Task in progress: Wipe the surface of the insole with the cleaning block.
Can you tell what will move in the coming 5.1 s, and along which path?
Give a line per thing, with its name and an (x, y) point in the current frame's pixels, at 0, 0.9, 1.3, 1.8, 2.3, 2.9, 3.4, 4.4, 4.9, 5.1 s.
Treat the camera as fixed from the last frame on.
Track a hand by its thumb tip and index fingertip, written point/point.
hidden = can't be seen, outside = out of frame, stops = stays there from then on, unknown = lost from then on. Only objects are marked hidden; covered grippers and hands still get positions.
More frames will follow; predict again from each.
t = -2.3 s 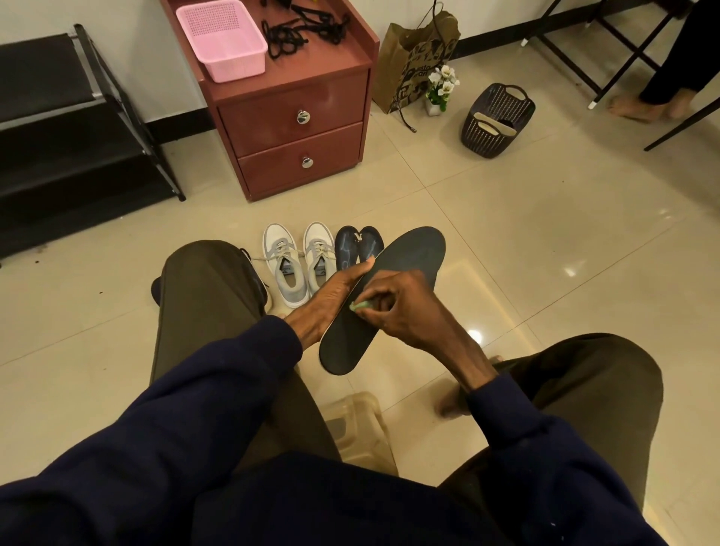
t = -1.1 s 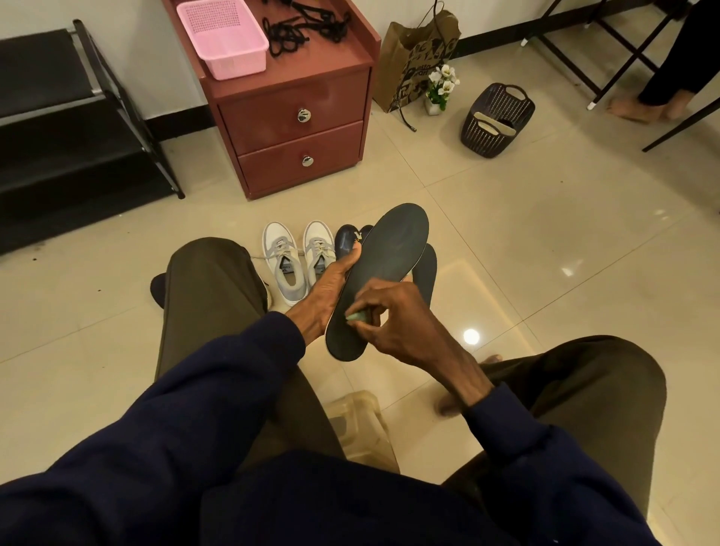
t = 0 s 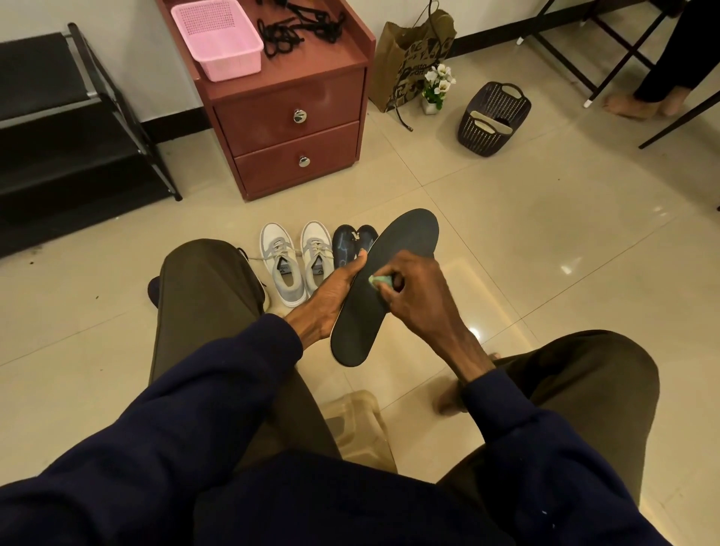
dark insole with white underside: (380, 286) (379, 286) (378, 281) (380, 290) (380, 294) (380, 294) (371, 310) (372, 313) (372, 320) (371, 319)
small green cleaning block: (381, 279) (390, 271) (396, 275) (414, 263) (418, 263) (421, 267) (416, 265) (411, 266) (421, 261) (401, 279)
left hand: (366, 254)/(390, 266) (373, 256)/(394, 269) (369, 250)/(392, 270) (372, 255)/(393, 276) (374, 259)/(396, 280) (372, 261)/(395, 277) (371, 255)/(399, 278) (377, 261)/(411, 286) (383, 266)/(414, 293) (382, 265)/(416, 293)
right hand: (374, 283)/(376, 278) (389, 273)/(391, 270) (397, 277)/(399, 272) (410, 265)/(413, 259) (414, 267)/(415, 264) (411, 271)/(412, 267) (409, 266)/(412, 263) (405, 270)/(406, 267) (410, 267)/(411, 264) (403, 272)/(406, 271)

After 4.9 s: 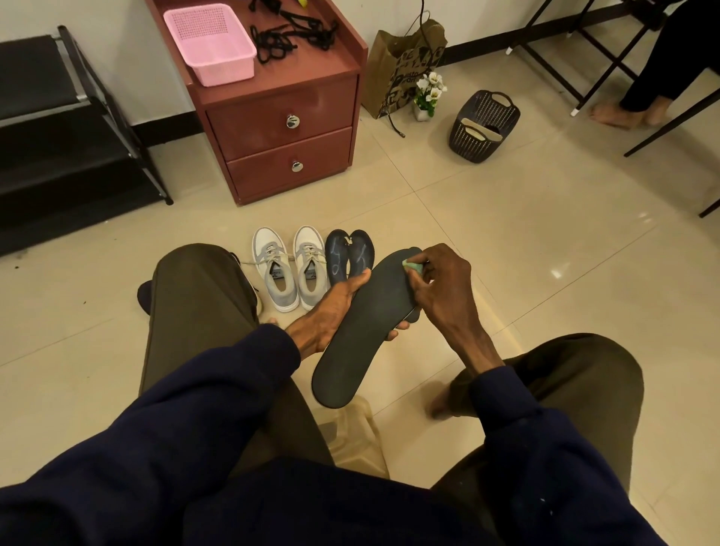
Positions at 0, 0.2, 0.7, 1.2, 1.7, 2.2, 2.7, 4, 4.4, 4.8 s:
dark insole with white underside: (364, 325) (363, 325) (364, 324) (362, 320) (363, 322) (363, 324) (364, 321) (371, 315) (367, 310) (366, 307)
small green cleaning block: (413, 267) (394, 284) (404, 277) (403, 280) (419, 269) (419, 268) (402, 267) (433, 253) (423, 256) (398, 276)
left hand: (375, 271)/(406, 299) (375, 270)/(408, 298) (374, 269)/(403, 296) (370, 267)/(399, 292) (369, 267)/(404, 295) (371, 277)/(402, 297) (377, 272)/(399, 292) (375, 267)/(397, 290) (367, 263)/(391, 284) (363, 261)/(393, 280)
right hand: (402, 273)/(403, 270) (396, 277)/(398, 277) (398, 276)/(401, 277) (402, 279)/(404, 280) (415, 270)/(418, 270) (406, 272)/(406, 272) (397, 268)/(398, 262) (422, 253)/(424, 250) (417, 259)/(420, 257) (398, 273)/(400, 273)

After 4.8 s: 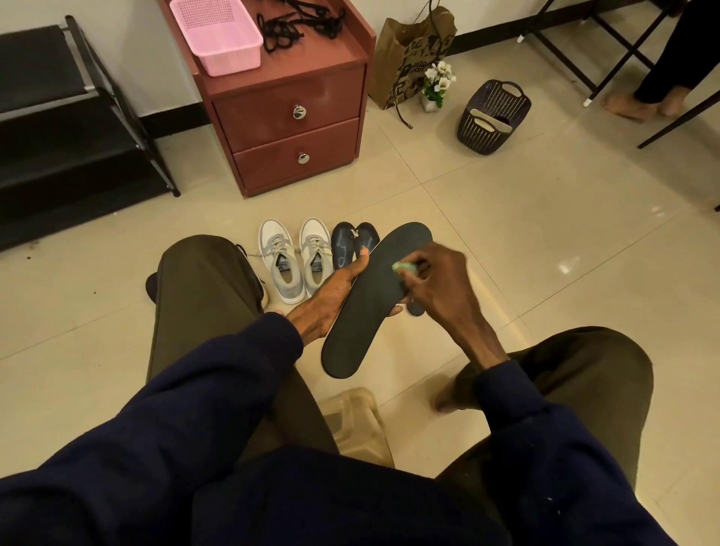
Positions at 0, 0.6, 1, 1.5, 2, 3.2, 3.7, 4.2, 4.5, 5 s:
dark insole with white underside: (372, 298) (377, 296) (376, 286) (375, 274) (365, 267) (375, 285) (377, 310) (381, 309) (383, 305) (375, 286)
small green cleaning block: (405, 268) (409, 266) (394, 270) (374, 286) (370, 300) (416, 253) (434, 246) (454, 237) (456, 235) (425, 250)
left hand: (370, 253)/(400, 272) (374, 255)/(397, 270) (368, 252)/(392, 264) (357, 245)/(382, 261) (343, 240)/(365, 255) (384, 274)/(381, 261) (410, 294)/(395, 262) (408, 288)/(413, 280) (393, 278)/(408, 283) (368, 244)/(384, 258)
right hand: (405, 264)/(407, 265) (401, 270)/(401, 268) (389, 275)/(391, 272) (366, 292)/(368, 286) (360, 312)/(361, 308) (411, 250)/(417, 244) (430, 243)/(434, 240) (451, 234)/(455, 231) (455, 236)/(456, 232) (420, 251)/(422, 247)

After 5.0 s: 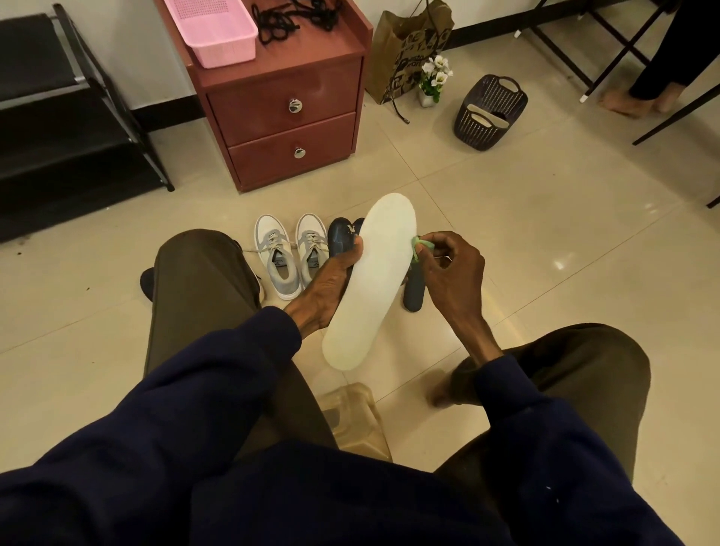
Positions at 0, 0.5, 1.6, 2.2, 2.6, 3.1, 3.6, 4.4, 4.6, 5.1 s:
dark insole with white underside: (372, 281) (355, 268) (354, 244) (355, 241) (356, 242) (369, 245) (385, 263) (367, 246) (368, 243) (380, 249)
small green cleaning block: (423, 245) (358, 289) (345, 301) (379, 275) (377, 278) (369, 284) (389, 261) (349, 315) (379, 275) (401, 258)
left hand: (365, 239)/(381, 253) (341, 233)/(367, 241) (337, 232)/(370, 243) (334, 231)/(371, 239) (333, 233)/(372, 242) (352, 237)/(376, 251) (373, 260)/(392, 271) (354, 244)/(378, 255) (349, 241)/(373, 248) (364, 248)/(386, 252)
right hand: (418, 247)/(420, 243) (351, 292)/(355, 284) (340, 303)/(341, 295) (369, 283)/(372, 276) (368, 283)/(375, 279) (361, 287)/(363, 281) (384, 263)/(389, 257) (345, 316)/(344, 308) (370, 281)/(374, 276) (397, 259)/(399, 256)

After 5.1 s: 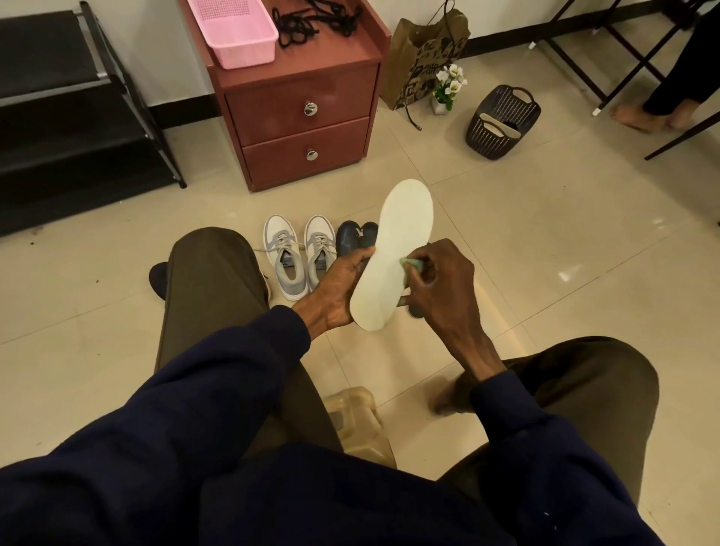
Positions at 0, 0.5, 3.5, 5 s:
dark insole with white underside: (393, 254) (403, 277) (382, 302) (383, 306)
left hand: (376, 252)/(398, 258) (393, 270)/(412, 279) (381, 251)/(390, 264) (383, 270)/(396, 280)

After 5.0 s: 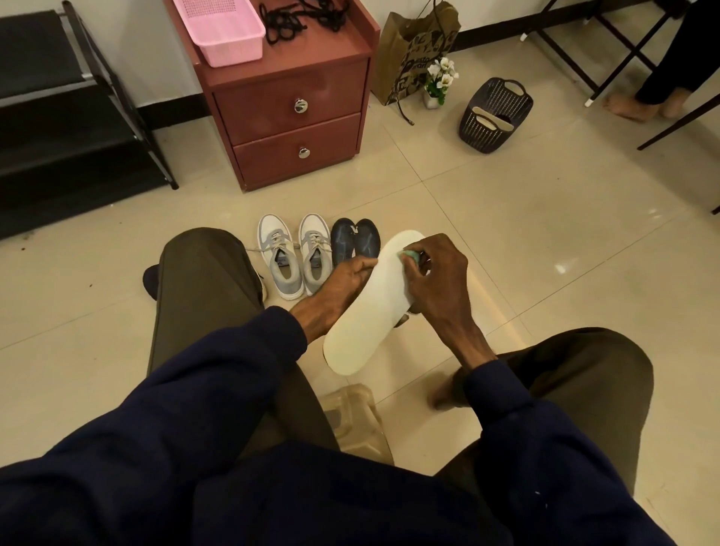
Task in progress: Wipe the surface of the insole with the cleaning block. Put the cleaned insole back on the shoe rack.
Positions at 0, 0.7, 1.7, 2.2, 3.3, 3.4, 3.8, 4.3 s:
dark insole with white underside: (377, 303) (371, 256) (389, 275) (380, 259) (392, 273) (392, 272) stops
small green cleaning block: (411, 257) (377, 282) (380, 282) (403, 272) (421, 295) hidden hidden hidden
left hand: (376, 267)/(390, 276) (355, 237)/(377, 249) (381, 260)/(397, 275) (382, 252)/(386, 259) (390, 281)/(379, 265) (390, 280)/(378, 268) (388, 282)/(374, 270) (388, 287)/(376, 283)
right hand: (406, 258)/(409, 255) (365, 292)/(368, 283) (377, 282)/(378, 275) (398, 275)/(400, 268) (426, 291)/(419, 289) (425, 294)/(417, 292) (411, 292)/(425, 297) (421, 288)/(428, 292)

